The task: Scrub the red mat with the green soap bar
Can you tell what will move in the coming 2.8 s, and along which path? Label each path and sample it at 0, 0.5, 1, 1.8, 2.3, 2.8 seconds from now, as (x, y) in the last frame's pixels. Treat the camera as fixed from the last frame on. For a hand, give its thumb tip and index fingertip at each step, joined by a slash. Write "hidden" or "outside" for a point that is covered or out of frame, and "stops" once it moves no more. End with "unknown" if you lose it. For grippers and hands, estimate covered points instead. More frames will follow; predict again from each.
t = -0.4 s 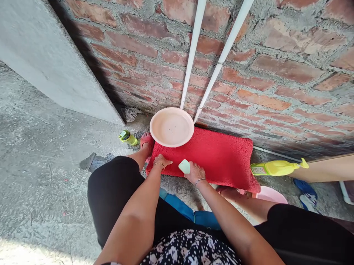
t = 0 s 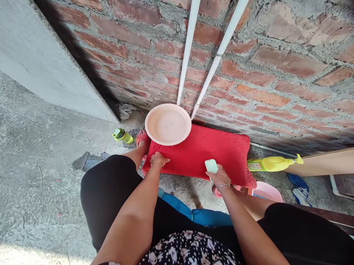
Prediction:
pale green soap bar: (211, 166) (216, 163) (199, 168) (212, 173) (212, 172) (217, 171)
right hand: (208, 171)/(216, 166) (212, 169)/(221, 164) (199, 175)/(204, 165) (211, 180)/(216, 172) (211, 179)/(217, 171) (215, 178)/(222, 171)

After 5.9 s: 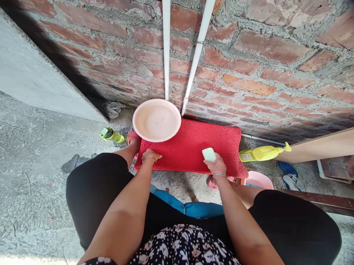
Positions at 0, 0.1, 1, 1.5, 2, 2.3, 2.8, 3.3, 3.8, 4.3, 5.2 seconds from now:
pale green soap bar: (209, 155) (210, 156) (221, 159) (192, 156) (213, 157) (221, 158) (183, 157) (222, 157) (185, 153) (222, 157) (222, 160)

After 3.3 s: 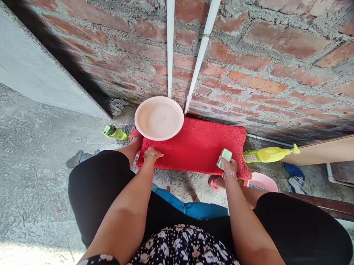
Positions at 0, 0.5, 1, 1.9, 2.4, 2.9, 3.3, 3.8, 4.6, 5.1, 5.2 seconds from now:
pale green soap bar: (225, 157) (187, 152) (225, 157) (225, 160) (225, 162) (209, 154) (182, 146) (225, 157) (205, 147) (193, 141) (183, 140)
right hand: (219, 157)/(223, 157) (188, 158)/(192, 148) (219, 157)/(225, 157) unknown

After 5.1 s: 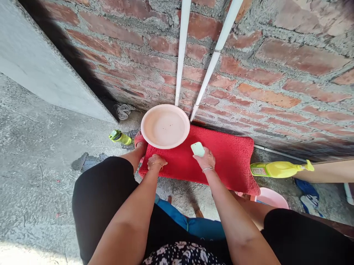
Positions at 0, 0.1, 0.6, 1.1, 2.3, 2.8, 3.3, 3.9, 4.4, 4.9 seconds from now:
pale green soap bar: (198, 150) (188, 148) (200, 152) (213, 156) (214, 138) (247, 151) (237, 146) (225, 139) (209, 138) (209, 138)
left hand: (167, 164)/(156, 158) (167, 164)/(156, 158) (167, 163)/(157, 158) (180, 166)/(176, 161) (179, 171)/(176, 162) (179, 171)/(176, 161) (180, 172)/(176, 161) (181, 174)/(176, 160) stops
right hand: (194, 156)/(202, 148) (187, 155)/(193, 146) unknown

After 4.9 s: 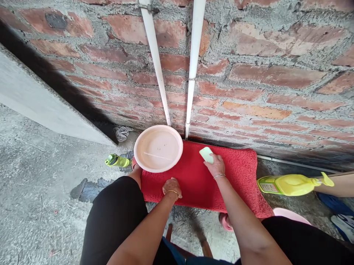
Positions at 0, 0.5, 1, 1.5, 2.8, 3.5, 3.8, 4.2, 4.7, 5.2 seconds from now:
pale green soap bar: (207, 155) (197, 141) (233, 151) (194, 151) (221, 162) (187, 158) (213, 157) (231, 162) (243, 168) (254, 186)
right hand: (205, 161)/(209, 154) (196, 145)/(199, 141) (227, 153)/(236, 152) (192, 159)/(195, 151) (217, 167)/(223, 162) (185, 165)/(188, 158) (209, 164)/(214, 158) (225, 167)/(232, 164) (239, 173)/(246, 169) (243, 187)/(251, 186)

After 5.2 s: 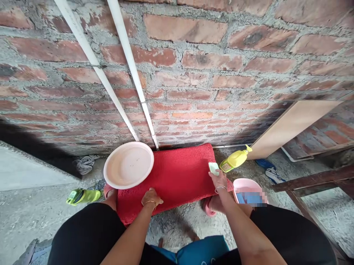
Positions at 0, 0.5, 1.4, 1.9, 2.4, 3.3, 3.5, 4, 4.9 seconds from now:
pale green soap bar: (214, 169) (215, 172) (210, 166) (212, 166) (219, 167) (197, 175) (183, 176) (221, 179) (208, 186)
left hand: (161, 203)/(154, 193) (160, 202)/(155, 193) (160, 202)/(154, 193) (161, 202)/(155, 194) (161, 202)/(154, 193) (154, 206)/(152, 203) (154, 212)/(153, 208) (159, 213)/(159, 208) (157, 210)/(152, 201)
right hand: (208, 173)/(213, 171) (214, 178)/(217, 173) (208, 172)/(212, 167) (208, 170)/(214, 167) (213, 169)/(219, 169) (195, 180)/(199, 175) (184, 183)/(186, 176) (216, 180)/(221, 180) (208, 196)/(212, 187)

